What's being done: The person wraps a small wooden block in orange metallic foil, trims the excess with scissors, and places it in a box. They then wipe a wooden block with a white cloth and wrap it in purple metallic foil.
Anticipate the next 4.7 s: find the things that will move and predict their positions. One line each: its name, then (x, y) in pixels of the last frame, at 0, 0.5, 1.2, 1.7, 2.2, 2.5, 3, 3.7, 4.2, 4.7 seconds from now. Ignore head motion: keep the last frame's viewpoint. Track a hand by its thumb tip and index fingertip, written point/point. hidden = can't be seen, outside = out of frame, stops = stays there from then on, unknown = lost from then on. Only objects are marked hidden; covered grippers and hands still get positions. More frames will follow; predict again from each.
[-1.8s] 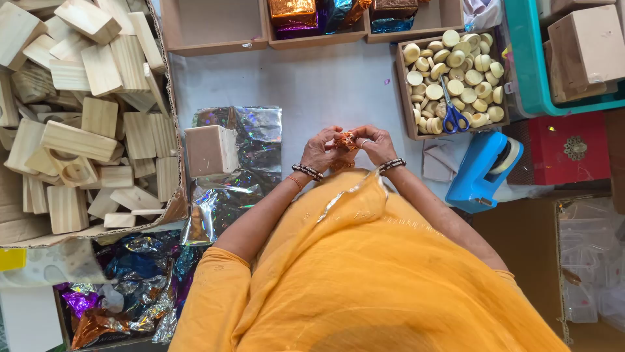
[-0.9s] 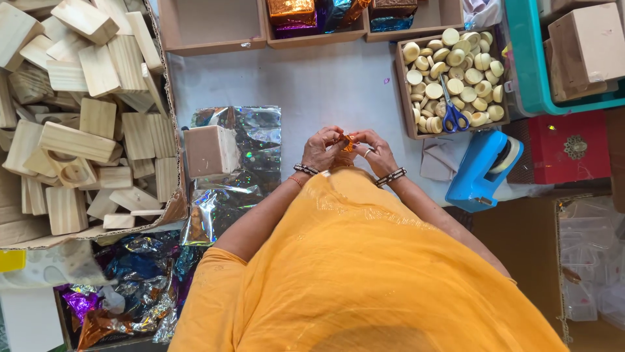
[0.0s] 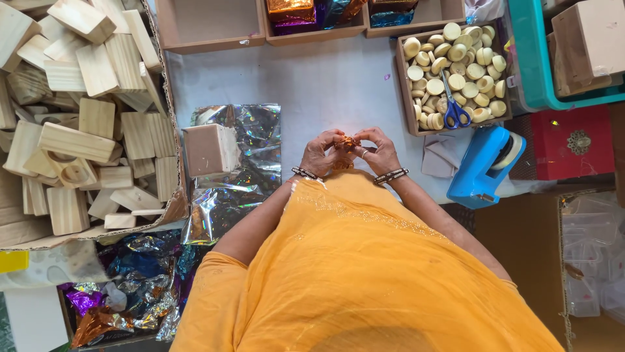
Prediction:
block wrapped in orange foil: (346, 147) (345, 149) (348, 152) (347, 152) (346, 159) (341, 150) (334, 135) (348, 106) (360, 104) (354, 117)
left hand: (346, 152)/(346, 140) (342, 144)/(343, 139) (344, 144)/(340, 135) (343, 146)/(340, 136) (348, 175)/(342, 146) (341, 160)/(338, 143) (324, 122)/(321, 118) (321, 114)/(326, 114) (346, 133)/(344, 129) (340, 121)/(339, 102)
right hand: (354, 150)/(354, 140) (352, 151)/(352, 146) (351, 140)/(348, 139) (352, 138)/(354, 142) (350, 144)/(351, 146) (353, 143)/(351, 136) (363, 128)/(361, 128) (359, 124)/(364, 109) (364, 113)/(370, 99) (359, 127)/(364, 101)

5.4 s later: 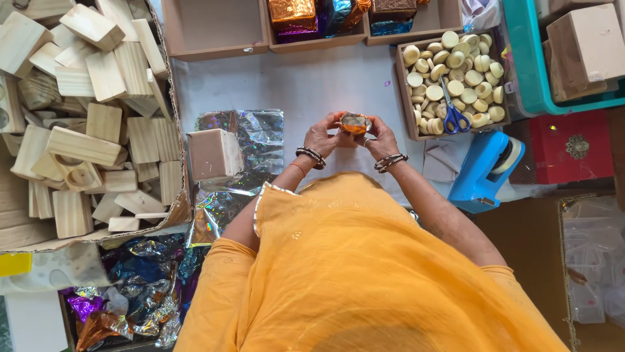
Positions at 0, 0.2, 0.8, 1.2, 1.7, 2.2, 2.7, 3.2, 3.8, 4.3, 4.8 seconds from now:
left hand: (348, 131)/(347, 112) (347, 130)/(345, 113) (344, 132)/(335, 117) (346, 135)/(338, 115) (353, 132)/(350, 122) (349, 130)/(347, 124) (350, 131)/(347, 122) (353, 138)/(348, 124) (353, 137)/(355, 128) stops
right hand: (355, 139)/(359, 119) (358, 138)/(360, 117) (362, 128)/(361, 118) (361, 131)/(359, 122) (363, 131)/(360, 123) (364, 129)/(362, 122) (366, 131)/(362, 127) (362, 131)/(363, 127) (362, 133)/(363, 126) (363, 132)/(364, 125) (360, 140)/(358, 129)

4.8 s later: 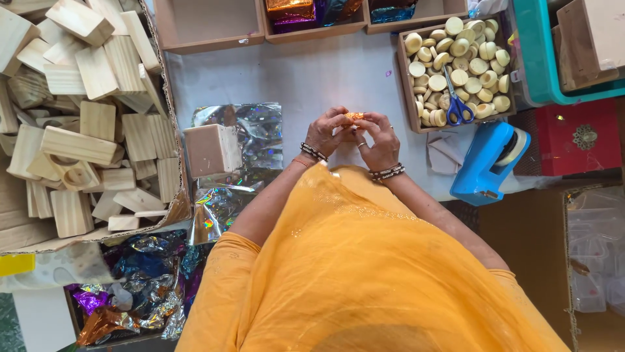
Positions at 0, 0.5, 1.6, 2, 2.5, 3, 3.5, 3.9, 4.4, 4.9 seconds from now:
block wrapped in orange foil: (353, 119) (354, 118) (353, 121) (348, 121) (354, 124) (358, 126) (354, 128) (354, 128) (350, 126) (356, 131)
right hand: (358, 133)/(356, 122) (366, 136)/(356, 125) (366, 105)/(364, 108) (357, 123)/(360, 119) (362, 112)/(362, 114) (362, 114)/(361, 114) (358, 124)/(356, 117) (357, 122)/(358, 117) (355, 126)/(357, 122) (362, 116)/(362, 119)

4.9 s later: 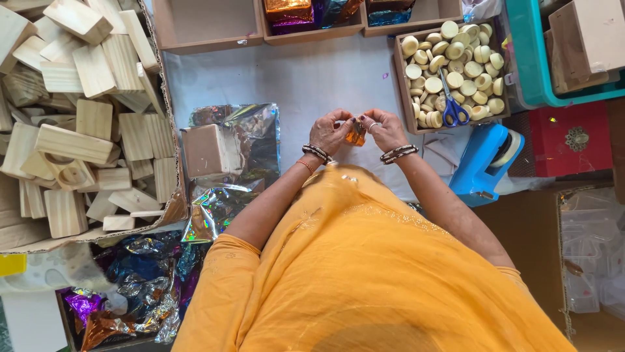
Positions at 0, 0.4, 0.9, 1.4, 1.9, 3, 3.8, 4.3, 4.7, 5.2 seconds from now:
left hand: (353, 119)/(351, 118) (353, 119)/(352, 118) (353, 123)/(352, 119) (349, 136)/(352, 114) (353, 126)/(350, 121) (352, 132)/(351, 122) (351, 138)/(351, 113) (358, 139)/(341, 106) (350, 130)/(353, 114) (353, 126)/(350, 119)
right hand: (361, 118)/(361, 121) (362, 116)/(359, 119) (366, 115)/(364, 109) (363, 118)/(364, 118) (358, 121)/(357, 120) (358, 130)/(362, 122) (362, 128)/(368, 110) (357, 137)/(360, 116) (365, 134)/(361, 114) (363, 132)/(365, 119)

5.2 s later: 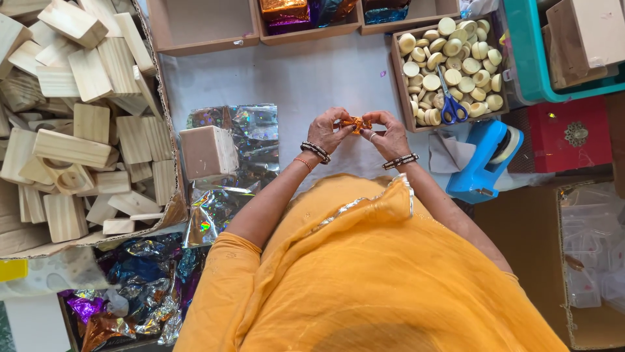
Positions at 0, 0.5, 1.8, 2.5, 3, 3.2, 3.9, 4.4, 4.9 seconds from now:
blue-handled scissors: (448, 101) (448, 101) (448, 101) (444, 92) (432, 119) (402, 136) (388, 144) (377, 140) (378, 137)
right hand: (362, 132)/(364, 119) (363, 124)/(365, 121) (365, 121)/(366, 119) (442, 107)/(453, 100) (429, 133)/(435, 119) (409, 155)/(413, 131) (392, 172)/(399, 136) (386, 162)/(388, 130) (391, 155)/(389, 131)

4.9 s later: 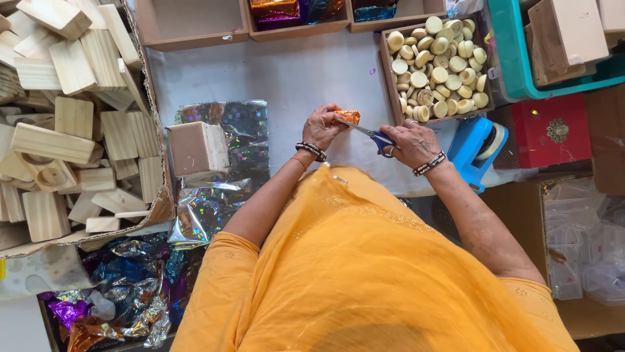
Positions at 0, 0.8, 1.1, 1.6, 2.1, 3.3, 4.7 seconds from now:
blue-handled scissors: (372, 134) (429, 108) stops
right hand: (385, 152)/(382, 128) (437, 120)/(442, 114) (381, 122)/(389, 104) (356, 125)/(358, 113) (352, 126)/(354, 115) (355, 127)/(357, 116) (480, 181)/(478, 183)

